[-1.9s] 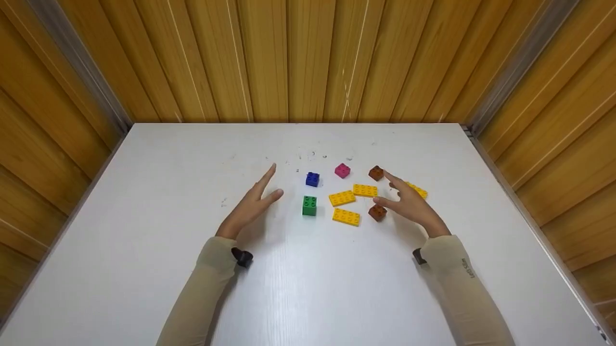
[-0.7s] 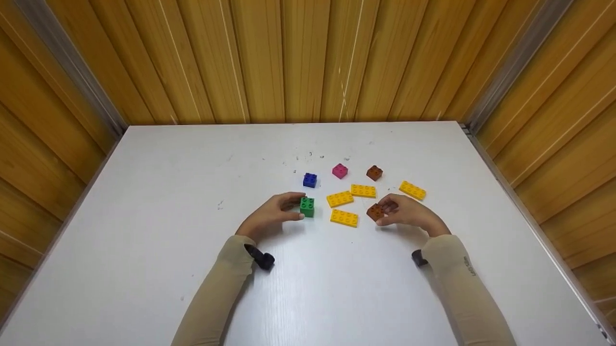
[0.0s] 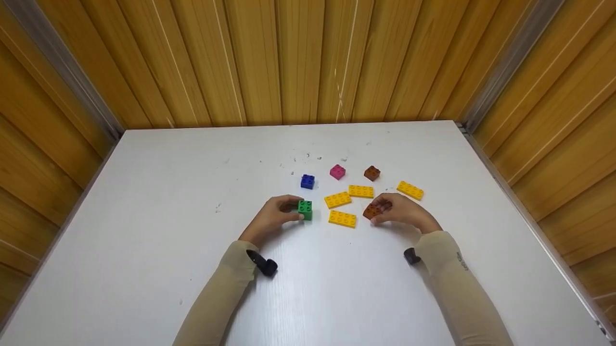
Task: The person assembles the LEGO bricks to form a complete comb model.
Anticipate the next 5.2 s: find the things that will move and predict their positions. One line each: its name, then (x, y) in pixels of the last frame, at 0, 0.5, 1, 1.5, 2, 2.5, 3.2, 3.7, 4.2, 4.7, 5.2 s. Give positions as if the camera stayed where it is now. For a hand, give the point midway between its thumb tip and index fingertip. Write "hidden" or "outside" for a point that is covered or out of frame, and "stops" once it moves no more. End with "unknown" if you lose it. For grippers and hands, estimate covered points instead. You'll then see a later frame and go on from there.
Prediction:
green square brick: (305, 210) (302, 212) (299, 214) (299, 215) (298, 217) (297, 219) (297, 219) (296, 224) (298, 227) stops
brown square brick: (372, 211) (370, 211) (366, 207) (358, 199) (346, 196) (330, 197) (310, 205) (301, 212) stops
left hand: (309, 212) (305, 215) (303, 217) (303, 218) (302, 220) stops
right hand: (376, 217) (376, 215) (371, 209) (363, 203) (351, 199) (336, 200) (316, 210) (305, 215) stops

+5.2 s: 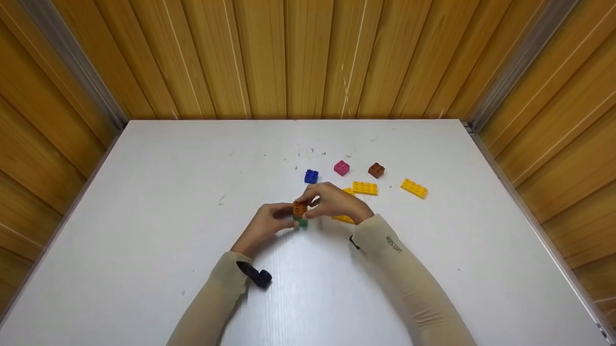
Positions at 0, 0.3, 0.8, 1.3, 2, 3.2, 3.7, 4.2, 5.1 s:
right hand: (305, 214) (305, 214) (305, 215) (306, 215) (322, 212) (352, 214) (349, 219) stops

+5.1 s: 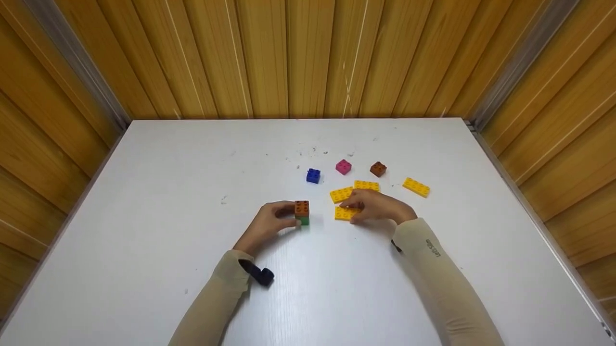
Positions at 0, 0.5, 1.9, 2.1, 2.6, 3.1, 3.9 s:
flat yellow rectangular brick: (346, 213) (344, 212) (324, 200) (320, 201) (312, 204) stops
right hand: (350, 218) (348, 216) (329, 206) (325, 206) (317, 208) (313, 209) (313, 210)

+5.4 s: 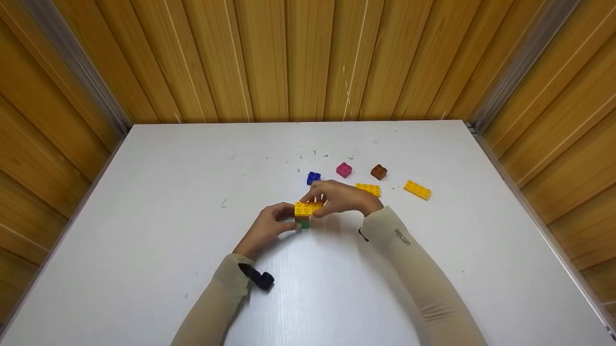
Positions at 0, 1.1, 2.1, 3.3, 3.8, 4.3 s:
right hand: (313, 213) (318, 201) (345, 179) (378, 172) stops

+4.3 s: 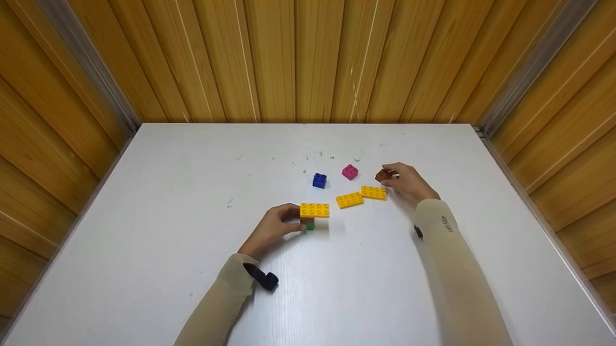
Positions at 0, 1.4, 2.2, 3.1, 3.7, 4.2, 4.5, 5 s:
brown square brick: (383, 176) (376, 180) (363, 179) (344, 185) (331, 193) (321, 197) (314, 202) (310, 205)
right hand: (388, 177) (381, 182) (368, 183) (349, 190) (336, 197) (326, 202) (320, 206) (315, 210)

